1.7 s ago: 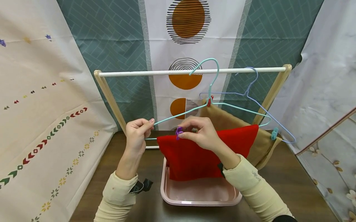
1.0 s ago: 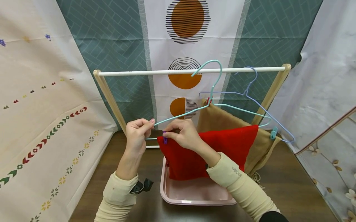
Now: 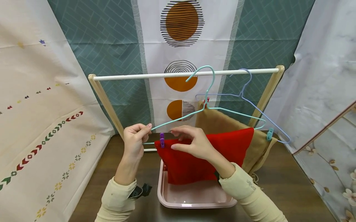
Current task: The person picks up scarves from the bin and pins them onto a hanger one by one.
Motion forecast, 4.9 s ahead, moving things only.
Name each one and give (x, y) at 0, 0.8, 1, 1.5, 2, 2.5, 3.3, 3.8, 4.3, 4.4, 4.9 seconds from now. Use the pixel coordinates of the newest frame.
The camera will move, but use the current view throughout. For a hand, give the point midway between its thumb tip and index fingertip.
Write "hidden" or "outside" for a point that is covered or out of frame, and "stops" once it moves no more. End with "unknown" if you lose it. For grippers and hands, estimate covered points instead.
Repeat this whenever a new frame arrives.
left hand: (148, 130) (144, 131) (143, 131) stops
right hand: (169, 139) (188, 149) (193, 151) (205, 158) (218, 165) (233, 178) (242, 184) (242, 189) (241, 194) stops

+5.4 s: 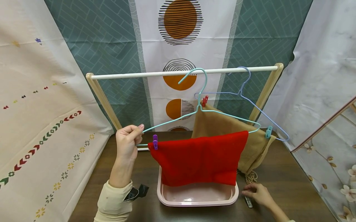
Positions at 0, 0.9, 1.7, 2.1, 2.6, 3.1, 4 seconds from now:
gray clothespin: (248, 200) (247, 184) (251, 166) (251, 160) (246, 147) (242, 137) (243, 138)
right hand: (242, 192) (244, 180) (251, 165) (251, 159) (248, 147) (246, 138) (244, 134)

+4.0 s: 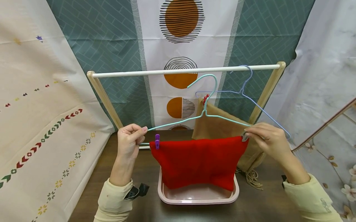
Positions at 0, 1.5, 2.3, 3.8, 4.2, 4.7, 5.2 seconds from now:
mint green hanger: (205, 113) (210, 119) (202, 115) (199, 105) (198, 105) (194, 104) (180, 92)
red scarf: (199, 162) (199, 163) (199, 164) (197, 160) (197, 160) (196, 159) (191, 151)
purple clothespin: (157, 141) (159, 142) (154, 142) (150, 132) (149, 132) (150, 130) (145, 118)
gray clothespin: (245, 137) (244, 142) (246, 143) (248, 138) (246, 138) (242, 137) (232, 128)
left hand: (144, 132) (145, 131) (141, 130) (113, 117) (103, 109) (102, 105) (107, 107)
right hand: (245, 133) (245, 142) (245, 132) (248, 126) (246, 126) (242, 124) (230, 115)

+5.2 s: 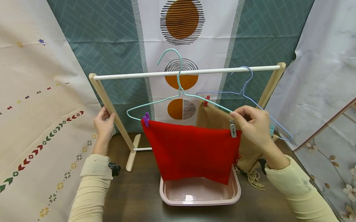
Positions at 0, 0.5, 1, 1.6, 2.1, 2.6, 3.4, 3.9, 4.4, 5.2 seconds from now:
mint green hanger: (181, 94) (168, 78) (156, 78) (139, 96) (134, 102) (135, 103) (135, 103) (134, 103) (129, 102) (129, 104)
red scarf: (192, 152) (181, 134) (170, 133) (156, 139) (155, 145) (159, 147) (159, 147) (155, 145) (155, 140) (152, 142)
purple clothespin: (146, 120) (139, 99) (137, 94) (132, 105) (130, 112) (131, 112) (131, 112) (131, 112) (133, 111) (136, 109)
gray clothespin: (233, 129) (214, 119) (191, 122) (164, 135) (159, 142) (161, 142) (161, 142) (159, 143) (133, 148) (135, 148)
right hand: (231, 115) (212, 105) (188, 108) (160, 125) (155, 132) (178, 129) (195, 133) (162, 145) (132, 159) (133, 157)

